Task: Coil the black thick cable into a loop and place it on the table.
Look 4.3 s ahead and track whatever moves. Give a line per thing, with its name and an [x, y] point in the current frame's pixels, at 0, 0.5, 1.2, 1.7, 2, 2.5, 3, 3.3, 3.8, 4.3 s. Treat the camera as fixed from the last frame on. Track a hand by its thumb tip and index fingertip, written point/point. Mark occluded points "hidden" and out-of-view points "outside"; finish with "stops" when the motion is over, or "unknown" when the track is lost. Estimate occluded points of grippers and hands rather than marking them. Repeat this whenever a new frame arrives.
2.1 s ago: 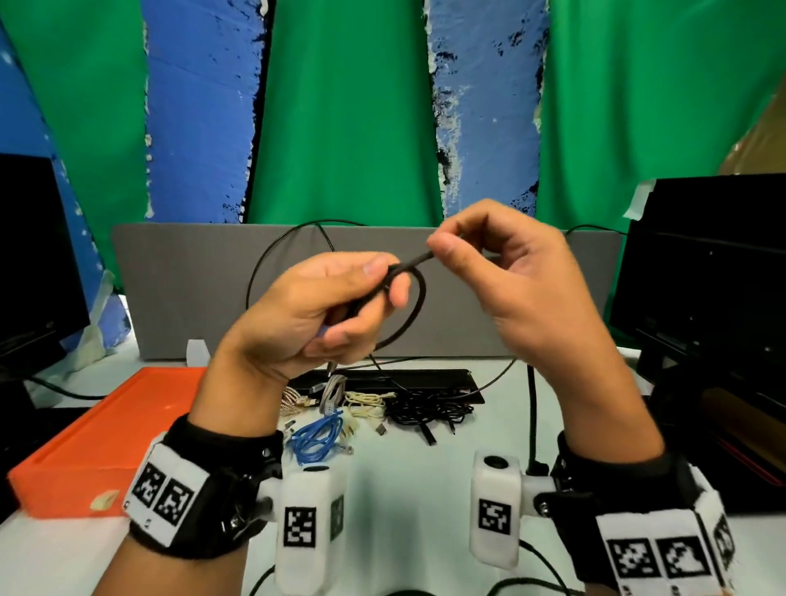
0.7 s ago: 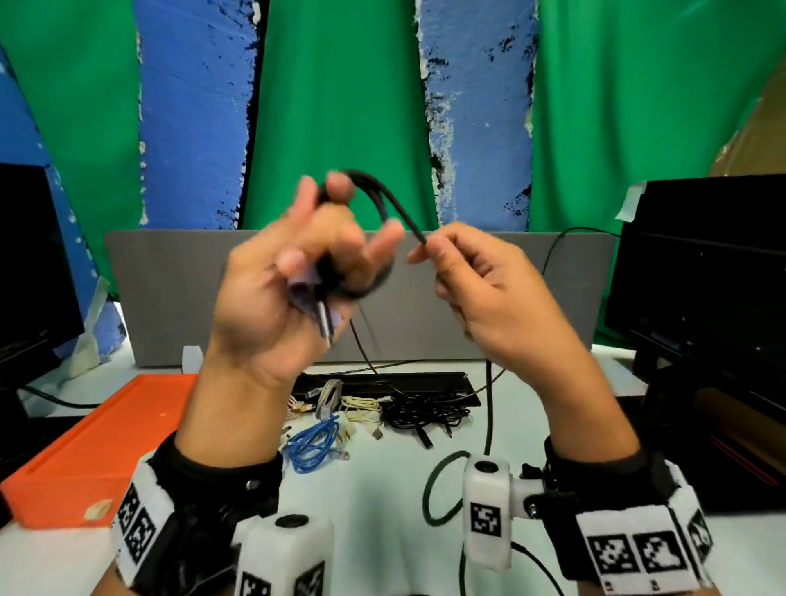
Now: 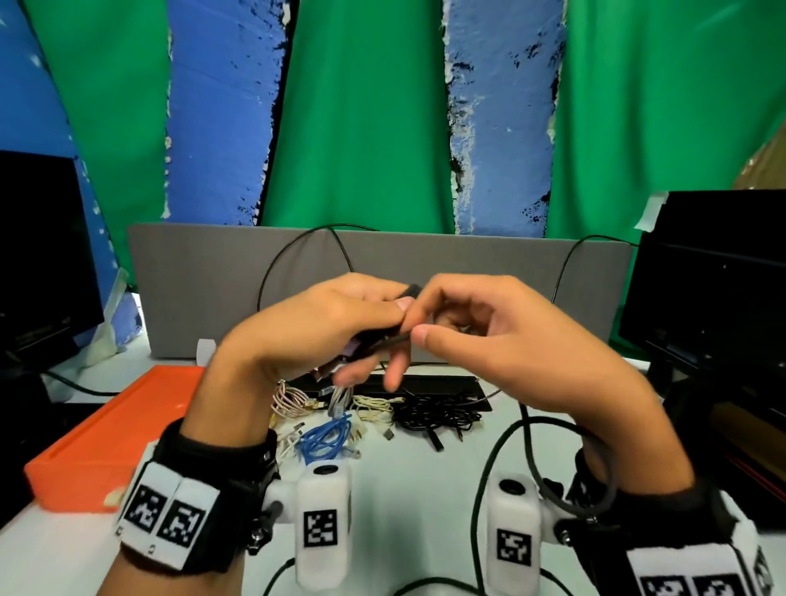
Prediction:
thick black cable with purple strap: [383, 332] [378, 249] [292, 223] [410, 289] [415, 286] [447, 336] [439, 317] [472, 305] [367, 248] [405, 309]
left hand: [416, 308]/[414, 347] [353, 219]/[362, 240] [283, 204]/[301, 222] [423, 228]/[421, 273] [430, 216]/[440, 267] [441, 303]/[447, 315] [430, 251]/[442, 298] [445, 236]/[470, 263] [369, 210]/[392, 200] [417, 284]/[433, 317]
right hand: [414, 334]/[419, 338] [453, 319]/[451, 318] [519, 286]/[501, 282] [442, 233]/[407, 204] [447, 217]/[431, 266] [435, 264]/[454, 310] [446, 259]/[456, 303] [482, 224]/[452, 275] [405, 322]/[399, 340] [485, 278]/[502, 281]

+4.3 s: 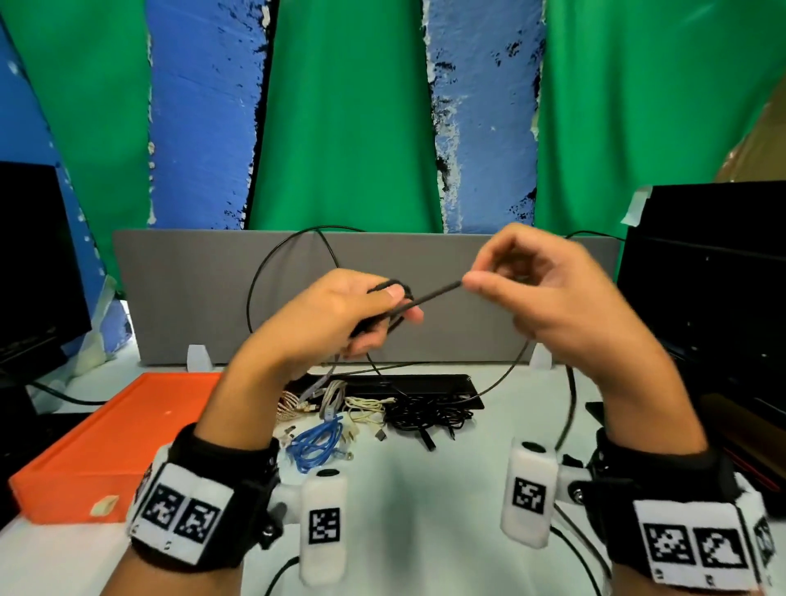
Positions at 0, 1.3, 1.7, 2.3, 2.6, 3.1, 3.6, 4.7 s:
thick black cable with purple strap: [387, 310] [426, 317] [430, 294] [328, 236] [378, 270] [393, 250] [279, 201] [388, 277]
left hand: [399, 284]/[416, 317] [415, 236]/[418, 317] [425, 236]/[459, 286] [328, 201]/[350, 185] [399, 275]/[387, 302] [349, 209]/[374, 220] [301, 193]/[305, 164] [385, 218]/[378, 271]
right hand: [465, 277]/[482, 279] [432, 257]/[419, 305] [461, 214]/[441, 278] [376, 328]/[365, 327] [409, 310]/[403, 310] [428, 250]/[404, 238] [353, 383]/[349, 394] [412, 239]/[388, 217]

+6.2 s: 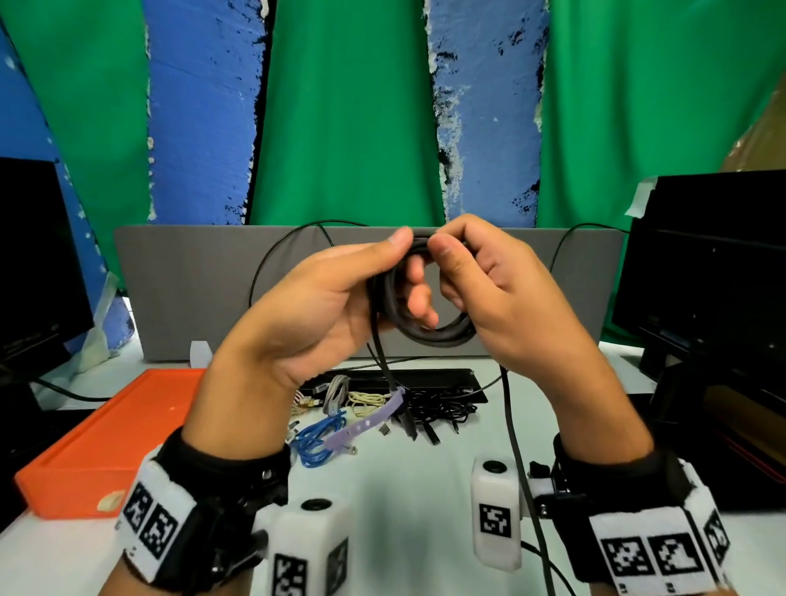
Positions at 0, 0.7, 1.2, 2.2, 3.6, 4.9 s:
thick black cable with purple strap: [420, 295] [354, 220] [391, 311] [390, 284] [383, 301] [403, 295]
left hand: [406, 231]/[426, 278] [313, 174]/[370, 175] [409, 275]/[411, 332] [394, 242]/[382, 310] [384, 218]/[389, 244] [382, 286]/[383, 263]
right hand: [435, 238]/[429, 269] [402, 283]/[381, 280] [418, 284]/[437, 289] [401, 272]/[410, 282] [406, 245]/[391, 293] [410, 250]/[417, 281]

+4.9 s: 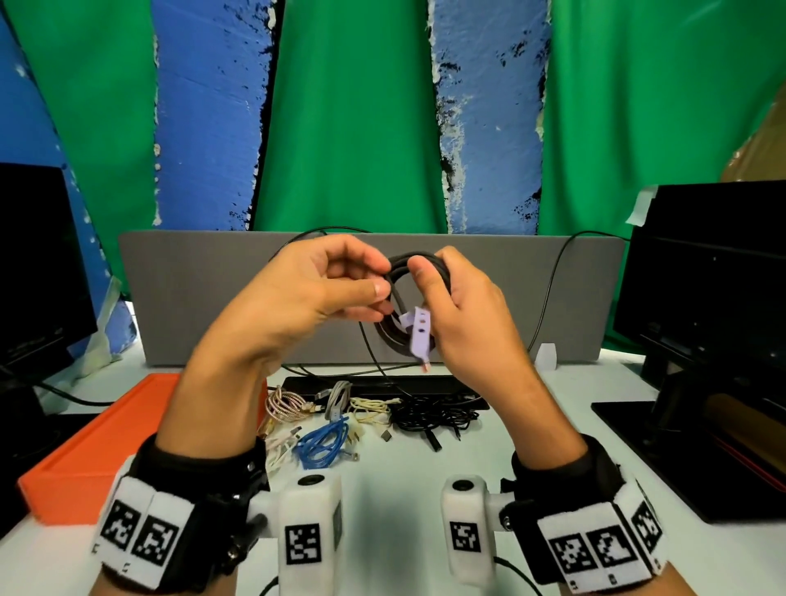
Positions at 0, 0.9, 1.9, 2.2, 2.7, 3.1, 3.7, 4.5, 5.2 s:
thick black cable with purple strap: [408, 302] [419, 303] [415, 322] [419, 326] [430, 306] [399, 278] [390, 263] [385, 283] [402, 271]
left hand: [387, 294]/[388, 271] [396, 295]/[415, 278] [389, 280]/[396, 270] [399, 299]/[431, 278] [433, 230]/[445, 252] [382, 206]/[401, 227] [358, 194]/[383, 215] [371, 214]/[364, 259] [379, 236]/[389, 271]
right hand: [415, 258]/[422, 289] [429, 245]/[422, 283] [399, 277]/[417, 314] [406, 274]/[419, 310] [440, 235]/[433, 292] [445, 300]/[425, 298] [422, 252]/[398, 269] [433, 305]/[401, 303] [448, 251]/[443, 295]

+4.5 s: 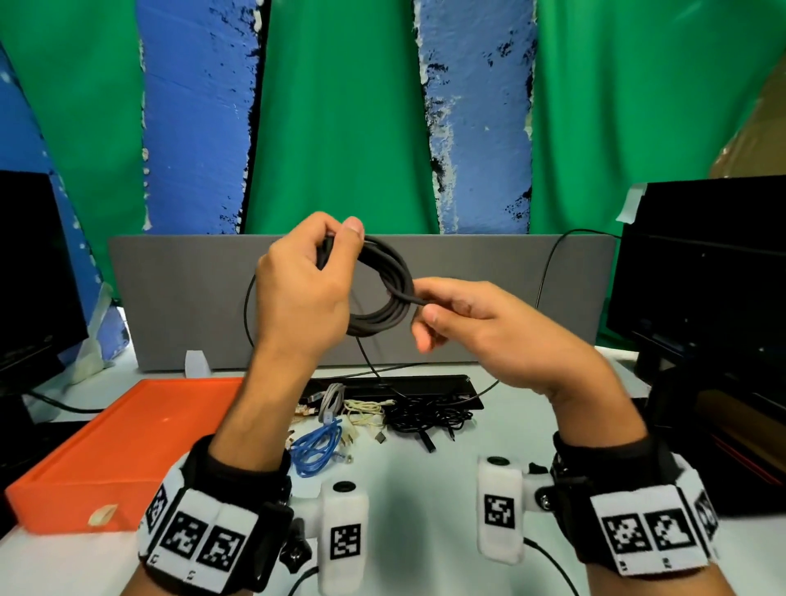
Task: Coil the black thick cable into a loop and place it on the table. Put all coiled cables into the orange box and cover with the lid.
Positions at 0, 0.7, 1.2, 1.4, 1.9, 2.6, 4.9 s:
thick black cable with purple strap: [371, 285] [390, 273] [411, 263] [430, 264] [411, 290] [397, 279] [370, 452]
orange drawer box: [125, 447] [125, 447] [125, 447] [125, 447] [125, 447] [125, 447] [147, 452]
left hand: [354, 216]/[348, 262] [362, 238]/[375, 273] [397, 273]/[400, 248] [402, 268]/[413, 268] [388, 274]/[397, 273] [378, 258]/[389, 244] [96, 424]/[151, 393]
right hand: [420, 306]/[387, 305] [433, 252]/[429, 296] [447, 243]/[417, 266] [459, 243]/[432, 259] [434, 261]/[413, 266] [443, 258]/[433, 249] [66, 545]/[64, 555]

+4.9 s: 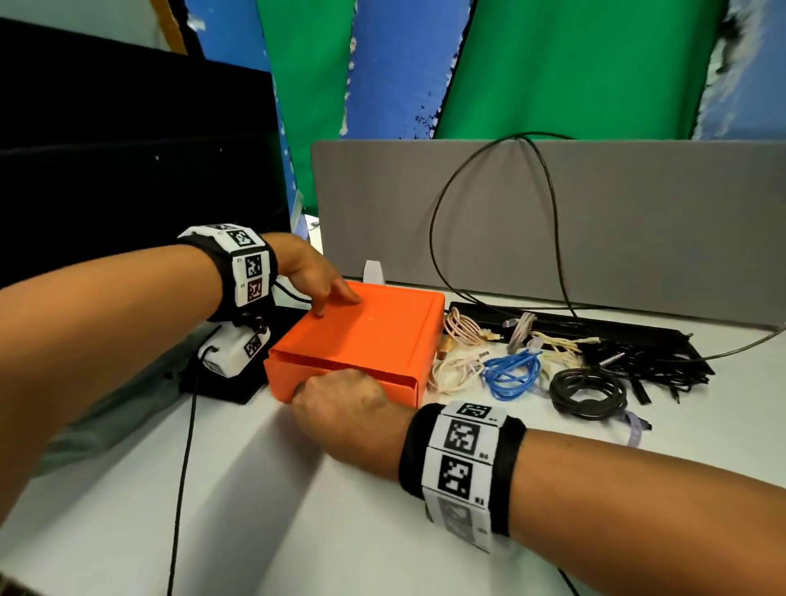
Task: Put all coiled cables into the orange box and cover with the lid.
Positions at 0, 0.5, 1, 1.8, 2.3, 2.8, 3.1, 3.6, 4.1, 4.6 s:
orange drawer box: [360, 344] hidden hidden [329, 396] [324, 416] [318, 404] [324, 398] [322, 394] [327, 392] [323, 398]
coiled pink and white cable: [467, 328] [467, 328] [467, 328] [468, 299] [292, 393] [312, 378] [313, 369] stops
coiled blue cable: [511, 374] [511, 374] [511, 374] [511, 374] [511, 374] [511, 374] [511, 374] [511, 374] [496, 379] [514, 338]

